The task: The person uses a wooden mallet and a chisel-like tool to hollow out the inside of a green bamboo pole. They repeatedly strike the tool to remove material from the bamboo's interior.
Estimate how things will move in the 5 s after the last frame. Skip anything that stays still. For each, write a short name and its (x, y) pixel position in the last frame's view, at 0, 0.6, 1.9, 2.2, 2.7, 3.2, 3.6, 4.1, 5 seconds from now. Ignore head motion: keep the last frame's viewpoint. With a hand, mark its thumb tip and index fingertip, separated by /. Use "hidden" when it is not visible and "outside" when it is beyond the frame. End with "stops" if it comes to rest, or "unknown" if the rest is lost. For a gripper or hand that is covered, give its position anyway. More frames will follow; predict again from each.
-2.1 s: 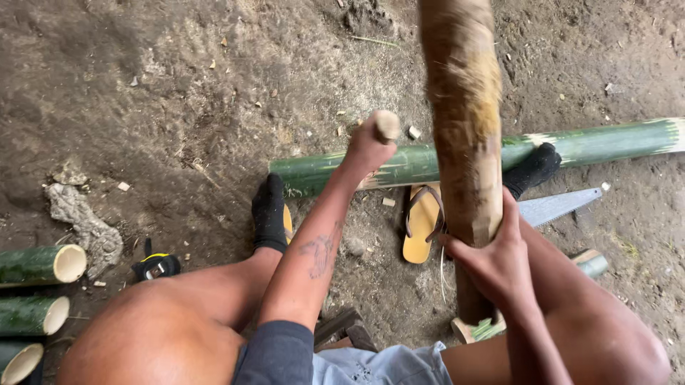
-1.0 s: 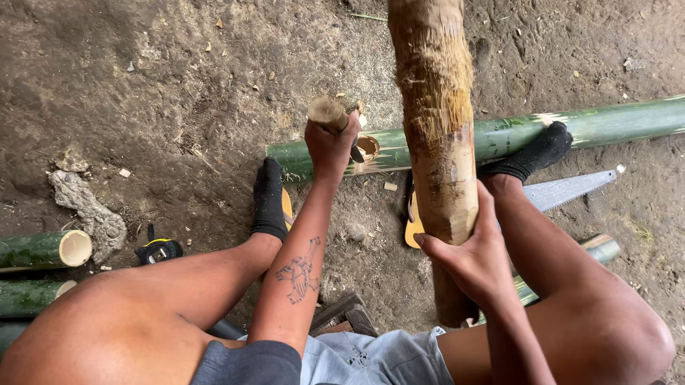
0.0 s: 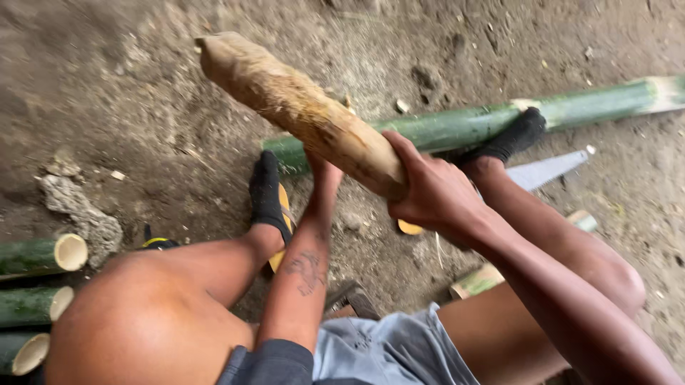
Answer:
wooden log mallet: (337, 137) (382, 125) (395, 159) (397, 159) (397, 147) (397, 153) (401, 151) (340, 102) (391, 95)
wooden-handled chisel: hidden (340, 142) (305, 162) (325, 149) (252, 144) (278, 104) (298, 102) (322, 117) (357, 139)
long green bamboo pole: (471, 125) (471, 125) (468, 126) (453, 114) stops
left hand: (339, 124)/(334, 118) (358, 141)/(347, 134) (310, 176)/(297, 126) (346, 140)/(330, 133) (275, 117)/(249, 118) (292, 96)/(289, 81) (314, 89)/(310, 89) (330, 111)/(331, 103) (370, 120)/(364, 111)
right hand: (396, 204)/(387, 127) (422, 215)/(441, 141) (401, 210)/(428, 169) (400, 206)/(427, 167) (398, 205)/(425, 171) (397, 206)/(426, 170) (399, 203)/(430, 164) (381, 188)/(396, 117) (383, 183)/(429, 109)

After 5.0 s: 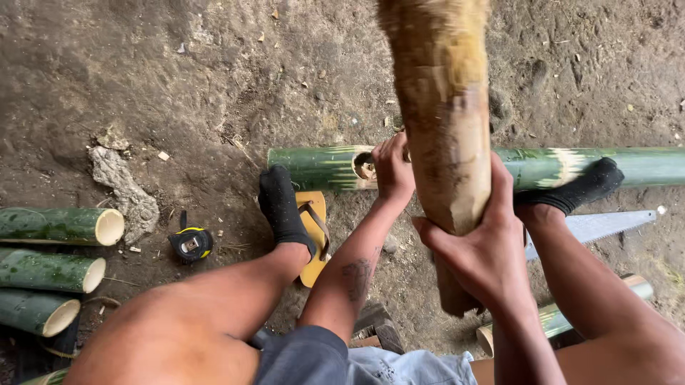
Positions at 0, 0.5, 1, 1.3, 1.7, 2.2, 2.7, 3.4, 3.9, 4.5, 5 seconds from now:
wooden log mallet: (446, 123) (475, 146) (470, 151) (368, 143) (389, 161) (441, 159) (401, 129) (436, 153) (419, 186) (415, 181) (416, 180)
wooden-handled chisel: (400, 155) (345, 103) (337, 144) (340, 139) (344, 134) (349, 127) (340, 133) (334, 127) (297, 122) (312, 126) (317, 126)
left hand: (418, 136)/(412, 126) (364, 114)/(348, 77) (362, 148)/(341, 140) (357, 171)/(350, 165) (397, 153)/(394, 142) (362, 143)/(360, 121) (356, 142)/(354, 126) (365, 120)/(367, 125) (303, 102)/(299, 103) (318, 110)/(315, 113) (323, 113)/(320, 115)
right hand: (421, 218)/(488, 144) (441, 242)/(489, 185) (439, 244)/(494, 178) (410, 251)/(446, 181) (407, 265)/(440, 199) (427, 259)/(480, 198) (412, 232)/(466, 156) (427, 247)/(473, 188) (409, 248)/(447, 211) (401, 242)/(433, 212) (401, 241)/(434, 210)

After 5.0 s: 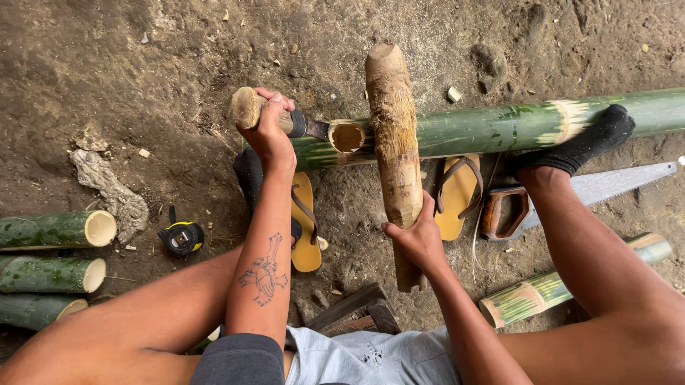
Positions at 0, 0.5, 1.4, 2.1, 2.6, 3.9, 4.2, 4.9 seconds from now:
wooden log mallet: (397, 158) (404, 122) (302, 93) (364, 53) (342, 115) (491, 105) (490, 107) (485, 106)
wooden-handled chisel: (274, 117) (286, 101) hidden (300, 91) (304, 119) (418, 121) (417, 117) (403, 117)
left hand: (278, 101)/(275, 103) (296, 79)/(296, 82) (314, 87)/(312, 85) (318, 87)/(320, 83) (318, 118)/(302, 111) (457, 105)/(443, 107) (454, 100)/(438, 105) (441, 103)/(418, 98)
right hand: (386, 224)/(421, 187) (399, 214)/(443, 146) (387, 176)/(374, 72) (375, 161)/(425, 36) (414, 235)/(433, 154) (442, 206)/(497, 160) (441, 208)/(496, 163) (438, 215)/(495, 160)

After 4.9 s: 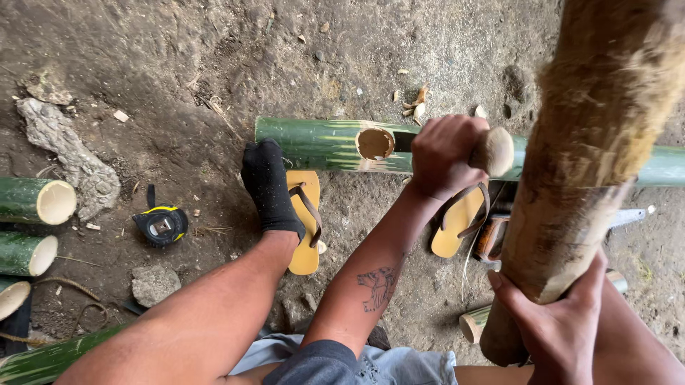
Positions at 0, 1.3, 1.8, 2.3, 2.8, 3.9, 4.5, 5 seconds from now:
wooden log mallet: (578, 171) (482, 133) (589, 177) (573, 168) (575, 201) (477, 137) (491, 174) (474, 170)
wooden-handled chisel: (455, 148) (405, 138) (459, 157) (448, 152) (442, 130) (399, 130) (368, 61) (336, 89)
left hand: (501, 144)/(482, 133) (460, 117)/(446, 107) (498, 160)/(497, 142) (486, 153)/(471, 139) (473, 120)/(459, 113) (448, 108)/(435, 92) (406, 69)/(368, 46) (352, 65)/(348, 65)
right hand: (496, 277)/(570, 229) (469, 255)/(523, 203) (510, 281)/(591, 238) (494, 284)/(575, 233) (490, 267)/(610, 209) (458, 240)/(519, 181) (454, 266)/(494, 221) (447, 278)/(494, 219)

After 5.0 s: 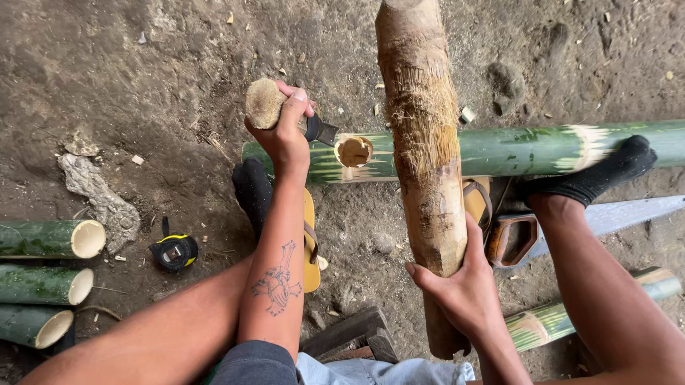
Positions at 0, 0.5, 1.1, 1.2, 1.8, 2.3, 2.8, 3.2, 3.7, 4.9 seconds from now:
wooden log mallet: (428, 166) (430, 165) (425, 156) (432, 142) (453, 133) (438, 129) (436, 128) (385, 106) (403, 81) (417, 103)
wooden-handled chisel: (287, 114) (291, 122) (295, 113) (297, 114) (290, 117) (307, 95) (306, 115) (315, 109) (324, 111) (331, 103)
left hand: (296, 94)/(293, 95) (300, 100)/(294, 104) (307, 91)/(308, 92) (315, 98)/(316, 100) (299, 100)/(294, 94) (321, 76)/(323, 77) (322, 107)/(325, 107) (339, 93)/(335, 84) (340, 100)/(336, 97) (346, 94)/(345, 92)
right hand: (412, 269)/(460, 210) (413, 266)/(463, 208) (420, 263)/(474, 190) (431, 259)/(490, 176) (442, 241)/(508, 159) (436, 238)/(497, 151) (439, 242)/(500, 145) (434, 227)/(468, 119) (441, 233)/(507, 107) (394, 206)/(435, 100)

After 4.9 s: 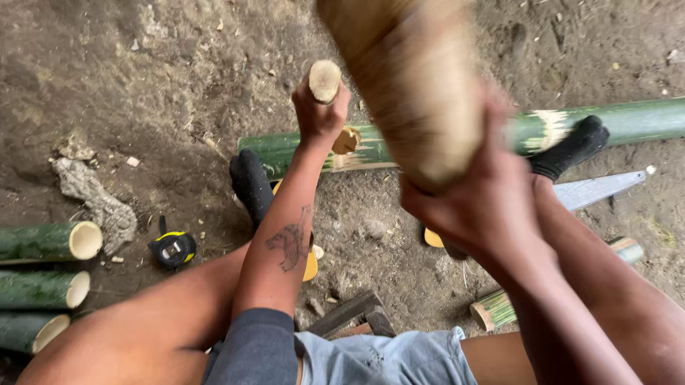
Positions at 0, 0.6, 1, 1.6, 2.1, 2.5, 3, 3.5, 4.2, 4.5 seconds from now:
wooden log mallet: (412, 80) (355, 112) (443, 133) (433, 128) (414, 106) (384, 76) (415, 73) (417, 135) (477, 125) (469, 117)
wooden-handled chisel: (325, 93) (322, 123) (320, 142) (309, 100) (317, 96) (324, 97) (338, 90) (383, 168) (325, 93) (320, 91)
left hand: (339, 84)/(338, 81) (345, 92)/(337, 88) (335, 122)/(311, 120) (323, 80)/(322, 77) (339, 85)/(332, 79) (345, 96)/(342, 95) (353, 90)/(346, 79) (400, 152)/(393, 142) (341, 79)/(335, 72) (339, 79)/(337, 78)
right hand: (395, 177)/(428, 76) (385, 196)/(412, 111) (432, 221)/(480, 159) (424, 219)/(468, 155) (416, 205)/(461, 115) (403, 178)/(444, 62) (410, 170)/(453, 65) (426, 228)/(467, 159) (451, 215)/(510, 138) (448, 215)/(508, 133)

